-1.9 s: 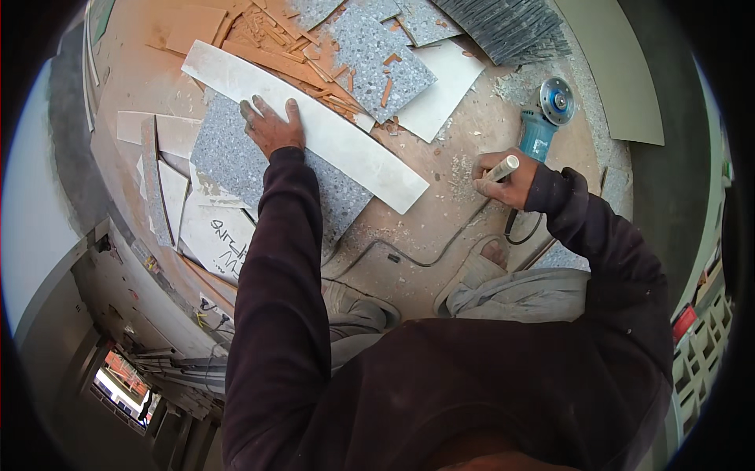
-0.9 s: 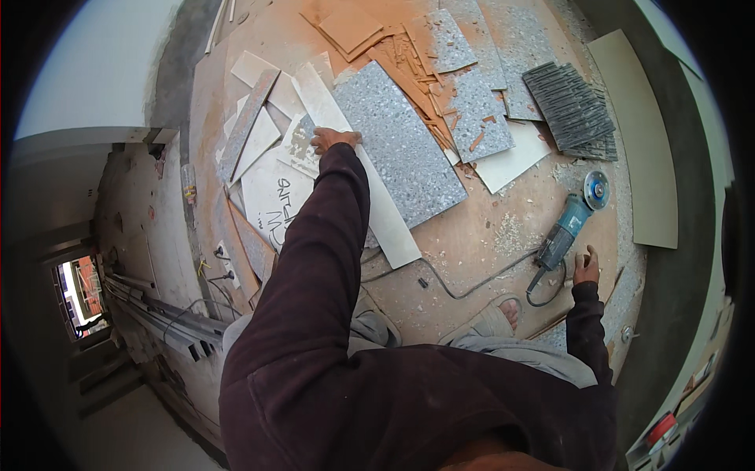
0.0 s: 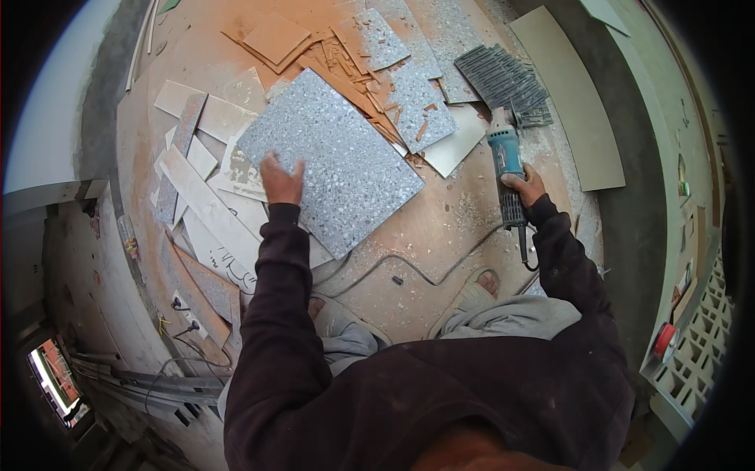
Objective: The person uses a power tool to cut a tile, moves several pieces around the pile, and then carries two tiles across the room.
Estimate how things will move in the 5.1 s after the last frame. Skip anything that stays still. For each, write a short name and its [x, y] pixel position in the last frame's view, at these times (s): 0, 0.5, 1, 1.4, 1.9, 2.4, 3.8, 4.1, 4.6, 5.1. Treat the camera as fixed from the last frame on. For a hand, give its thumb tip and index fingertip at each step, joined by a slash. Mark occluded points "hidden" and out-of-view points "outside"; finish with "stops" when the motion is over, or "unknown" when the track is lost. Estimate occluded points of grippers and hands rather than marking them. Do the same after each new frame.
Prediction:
teal angle grinder: [507, 162] [282, 156] [252, 197] [302, 143] [307, 91] [302, 86] [305, 88] stops
left hand: [301, 162]/[273, 152] [295, 151]/[302, 146] [263, 188]/[265, 189] [307, 155]/[311, 147] [336, 170]/[285, 164] [332, 169]/[283, 161] unknown
right hand: [505, 176]/[508, 167] [357, 215]/[329, 211] [312, 245]/[293, 232] [315, 199]/[315, 164] [310, 126]/[327, 100] [304, 117]/[323, 96] [308, 119]/[329, 103] [312, 120]/[330, 104] stops

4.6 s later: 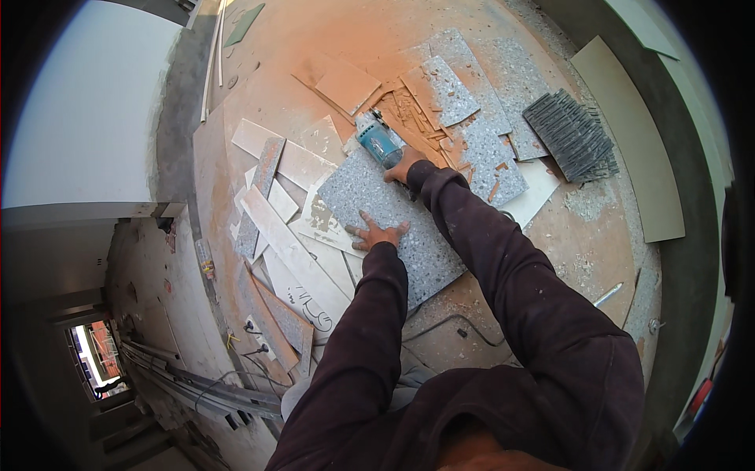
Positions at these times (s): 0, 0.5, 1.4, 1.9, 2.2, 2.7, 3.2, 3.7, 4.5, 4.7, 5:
teal angle grinder: [382, 147] [384, 148] [389, 153] [393, 157] [395, 159] [398, 164] [402, 167] [406, 169] [411, 178] stops
right hand: [388, 177]/[405, 159] [391, 180]/[407, 159] [396, 185]/[411, 167] [400, 189]/[415, 168] [403, 192]/[417, 171] [406, 197]/[420, 174] [409, 201]/[424, 178] [413, 204]/[428, 180] [420, 213]/[432, 188] stops

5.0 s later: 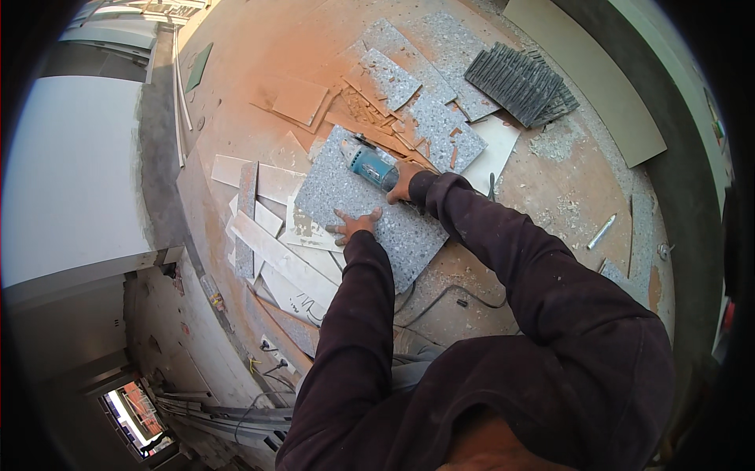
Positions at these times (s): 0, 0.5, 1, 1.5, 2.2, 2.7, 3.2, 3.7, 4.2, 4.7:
teal angle grinder: [376, 168] [382, 171] [386, 174] [389, 177] [395, 183] [400, 184] [404, 187] [407, 190] [409, 192] hidden
right hand: [392, 199]/[400, 173] [396, 202]/[404, 174] [401, 206]/[408, 176] [404, 208]/[411, 180] [410, 213]/[417, 186] [417, 217]/[423, 187] [420, 220]/[426, 192] [423, 223]/[429, 194] [425, 225]/[433, 197] unknown

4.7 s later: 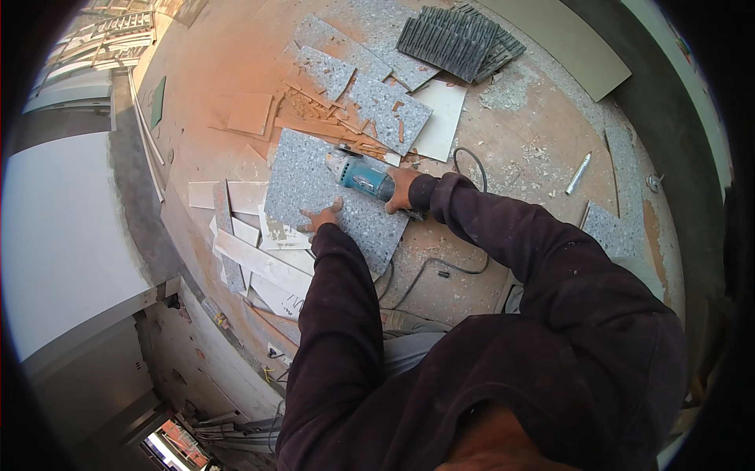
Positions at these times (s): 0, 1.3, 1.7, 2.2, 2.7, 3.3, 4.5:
teal angle grinder: hidden [379, 186] [382, 187] [390, 192] [398, 194] [402, 196] [416, 202]

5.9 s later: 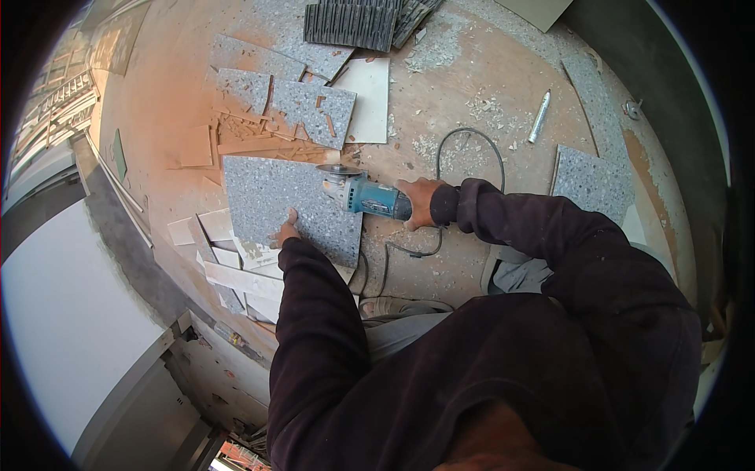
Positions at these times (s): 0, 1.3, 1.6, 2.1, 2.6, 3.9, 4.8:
teal angle grinder: [376, 198] [380, 197] [386, 153] [386, 158] [357, 192] [364, 195] [372, 198]
left hand: [293, 209]/[286, 223] [297, 206]/[278, 225] [302, 204]/[276, 232] [333, 224]/[311, 252] stops
right hand: [412, 224]/[402, 189] [419, 223]/[410, 186] [439, 170]/[426, 131] [435, 174]/[425, 136] [398, 210]/[394, 178] [408, 211]/[400, 176] [418, 213]/[411, 178]

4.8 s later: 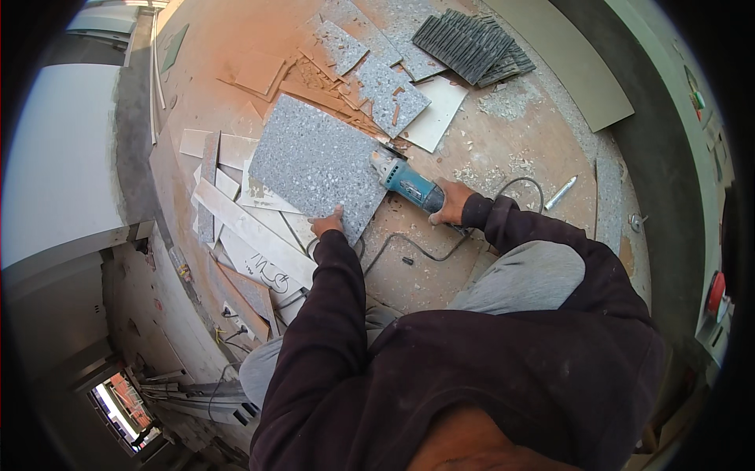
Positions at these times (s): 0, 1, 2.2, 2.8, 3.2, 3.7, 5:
teal angle grinder: [410, 184] [413, 163] [539, 140] [547, 121] stops
large grey speckled tile: [321, 165] [321, 165] [321, 165] [325, 163] [333, 163] [325, 167] [239, 246]
left hand: [343, 206]/[310, 220] [435, 169]/[428, 163] [504, 160]/[483, 139] [334, 205]/[320, 220] [320, 210]/[320, 223] [304, 201]/[318, 213] [224, 234]/[214, 231]
right hand: [436, 219]/[442, 190] [434, 211]/[448, 172] [527, 163]/[539, 157] [538, 145]/[563, 142] [537, 146]/[563, 143] [394, 157]/[398, 150] [642, 220]/[644, 213]

